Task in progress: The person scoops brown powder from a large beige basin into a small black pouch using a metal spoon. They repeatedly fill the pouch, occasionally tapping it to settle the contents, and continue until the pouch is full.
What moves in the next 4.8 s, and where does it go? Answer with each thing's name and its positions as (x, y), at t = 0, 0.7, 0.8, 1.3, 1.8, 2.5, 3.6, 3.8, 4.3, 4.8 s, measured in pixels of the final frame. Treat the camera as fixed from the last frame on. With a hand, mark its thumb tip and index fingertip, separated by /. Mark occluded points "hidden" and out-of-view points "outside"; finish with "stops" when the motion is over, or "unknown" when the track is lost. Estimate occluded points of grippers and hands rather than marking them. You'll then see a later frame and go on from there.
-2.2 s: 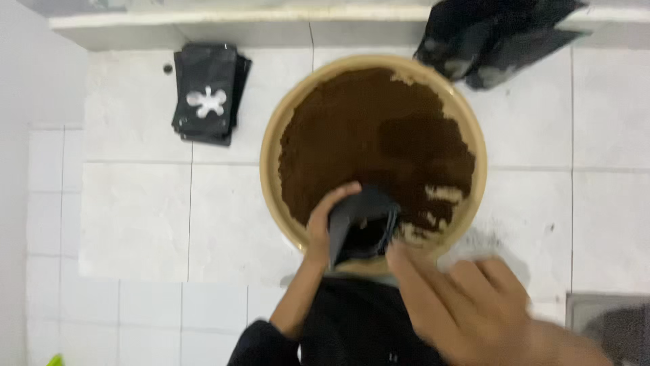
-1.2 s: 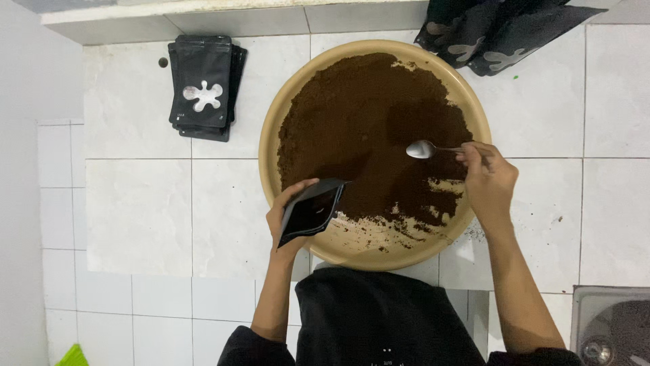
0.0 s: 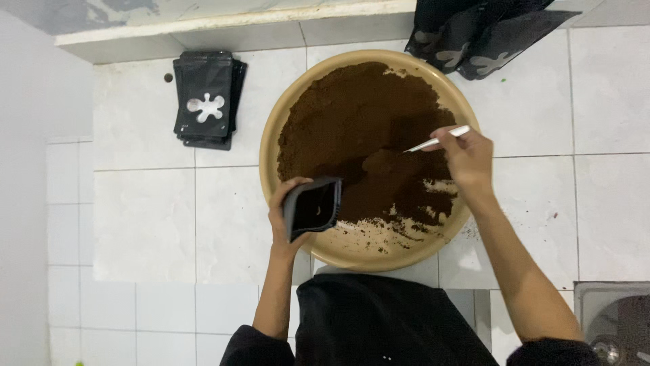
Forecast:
small black pouch: (312, 206) (354, 184) (355, 186) (354, 212) (354, 190) (339, 192) (341, 209) (348, 214) stops
metal spoon: (416, 148) (463, 123) (445, 128) (408, 162) (359, 207) (325, 216) (346, 223) hidden hidden hidden
left hand: (326, 202)/(296, 179) (352, 206)/(332, 166) (355, 208)/(338, 165) (364, 226)/(357, 186) (353, 209)/(346, 173) (337, 204)/(334, 169) (332, 210)/(317, 183) (339, 215)/(328, 187) stops
right hand: (444, 134)/(436, 137) (498, 88)/(492, 98) (475, 92)/(468, 105) (406, 206)/(377, 226) (393, 271)/(378, 256) (351, 261)/(333, 252) (349, 248)/(346, 238) (356, 245)/(344, 238) (354, 248)/(337, 238) (351, 238)/(349, 236)

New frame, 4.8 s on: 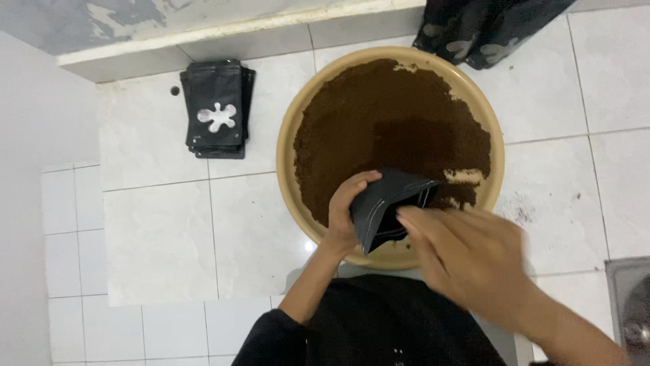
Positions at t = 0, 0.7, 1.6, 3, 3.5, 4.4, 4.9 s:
small black pouch: (388, 208) (385, 207) (380, 237) (393, 248) (377, 232) (381, 233) (395, 241)
left hand: (380, 210)/(364, 185) (375, 215)/(362, 188) (358, 210)/(380, 196) (379, 234)/(385, 216) (389, 239)/(395, 213) (386, 239)/(387, 207) (389, 245)/(390, 211)
right hand: (410, 224)/(409, 222) (410, 232)/(393, 238) (448, 266)/(417, 258) (502, 310)/(450, 299) (407, 247)/(408, 257) (419, 252)/(407, 254) (452, 270)/(428, 264)

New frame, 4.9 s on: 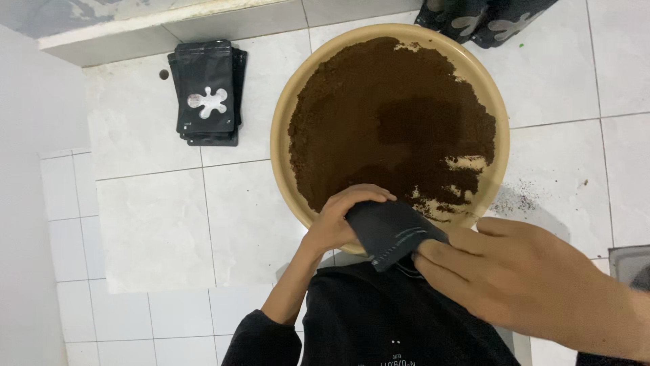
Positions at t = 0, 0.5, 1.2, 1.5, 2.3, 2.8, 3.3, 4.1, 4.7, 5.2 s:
small black pouch: (392, 232) (380, 230) (363, 230) (378, 235) (377, 226) (369, 222) (344, 213) (315, 215) (321, 203) (351, 192)
metal spoon: hidden (421, 265) hidden hidden hidden (420, 238) (506, 137) (400, 148) (411, 149) (494, 114)
left hand: (385, 236)/(387, 200) (368, 215)/(371, 194) (368, 227)/(383, 206) (368, 222)/(380, 205) (371, 220)/(374, 191) (355, 203)/(364, 190) (340, 228)/(337, 182) (328, 204)/(298, 185) (315, 202)/(300, 178) (347, 195)/(322, 167)
right hand: (449, 264)/(424, 258) outside/(442, 285) (406, 262)/(386, 259) (425, 283)/(401, 273) (428, 278)/(415, 252) (474, 361)/(453, 272) (573, 147)/(579, 146) (410, 138)/(406, 139) (432, 137)/(430, 136) (522, 94)/(525, 94)

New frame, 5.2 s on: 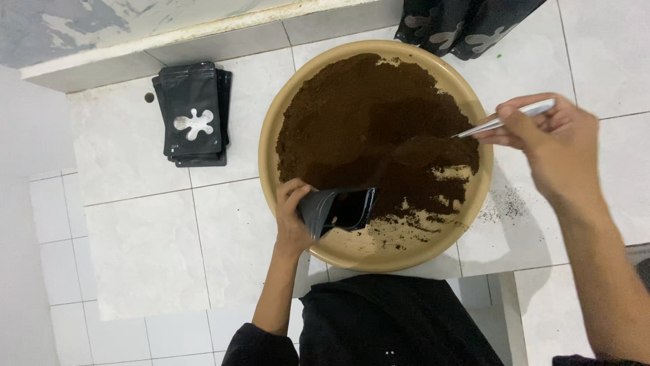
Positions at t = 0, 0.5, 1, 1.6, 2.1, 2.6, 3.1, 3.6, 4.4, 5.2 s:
small black pouch: (338, 210) (351, 193) (358, 202) (362, 216) (364, 232) (370, 242) (347, 223) (351, 213) (364, 243) (366, 261)
metal spoon: (472, 131) (450, 136) (378, 190) hidden hidden (475, 250) hidden hidden hidden hidden
left hand: (335, 213)/(308, 188) (353, 210)/(332, 172) (367, 217)/(358, 181) (346, 208)/(345, 189) (348, 232)/(343, 212) (354, 234)/(350, 220) (347, 231)/(331, 222) (339, 212)/(320, 200) (354, 223)/(356, 201) (365, 230)/(378, 210)
right hand: (497, 112)/(500, 111) (477, 107)/(476, 112) (412, 207)/(391, 206) (404, 259)/(392, 241) (392, 305)/(372, 273) (435, 266)/(409, 255) (416, 271)/(385, 247) (399, 263)/(380, 237) (425, 285)/(400, 269) (427, 304)/(398, 287)

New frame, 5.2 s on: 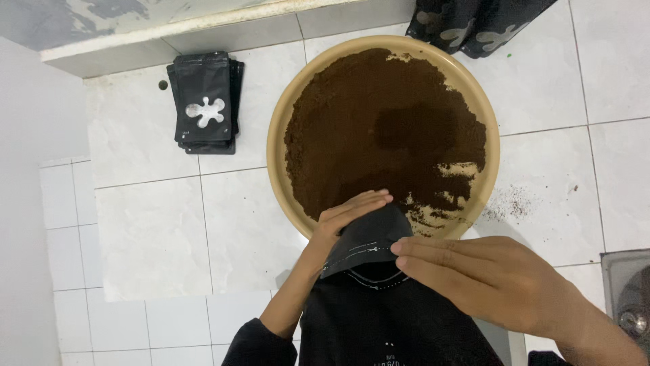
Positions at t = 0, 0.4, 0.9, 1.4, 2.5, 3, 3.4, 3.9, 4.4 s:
small black pouch: (370, 244) (380, 230) (373, 233) (352, 219) (333, 216) (333, 217) (338, 217) (340, 222) (328, 221)
metal spoon: hidden (409, 255) (449, 186) (473, 146) (419, 140) (438, 138) (440, 147) (433, 152) (447, 122)
left hand: (369, 219)/(383, 199) (375, 224)/(380, 195) (369, 233)/(378, 203) (348, 232)/(342, 198) (345, 226)/(326, 189) (346, 229)/(326, 192) (347, 233)/(328, 190) (343, 240)/(328, 191) (345, 225)/(322, 193)
right hand: (429, 280)/(402, 261) (464, 357)/(422, 280) (412, 234)/(406, 239) (525, 149)/(523, 147) (432, 134)/(429, 132) (449, 128)/(446, 125) (445, 139)/(442, 140) (445, 139)/(443, 142) (457, 129)/(452, 127)

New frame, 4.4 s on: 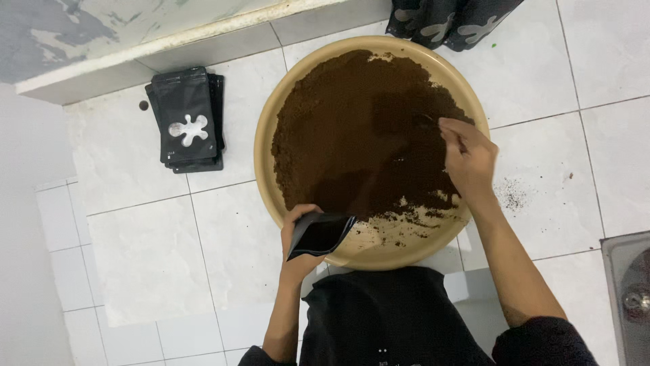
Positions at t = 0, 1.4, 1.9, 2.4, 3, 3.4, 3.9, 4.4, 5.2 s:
small black pouch: (320, 235) (346, 197) (366, 185) (365, 215) (356, 217) (351, 217) (350, 216) (354, 213) (377, 275)
metal spoon: (434, 123) (460, 110) (408, 134) (409, 226) (409, 256) (409, 275) (415, 289) hidden hidden
left hand: (338, 238)/(312, 206) (346, 215)/(325, 178) (365, 207)/(349, 164) (368, 209)/(375, 181) (349, 208)/(349, 184) (351, 218)/(341, 182) (353, 216)/(349, 182) (347, 215)/(324, 178) (394, 311)/(396, 246)
right hand: (445, 129)/(439, 127) (474, 92)/(473, 89) (415, 126)/(408, 123) (409, 211)/(370, 215) (408, 237)/(384, 238) (397, 257)/(371, 248) (387, 260)/(372, 253) (425, 247)/(384, 249) (437, 293)/(426, 292)

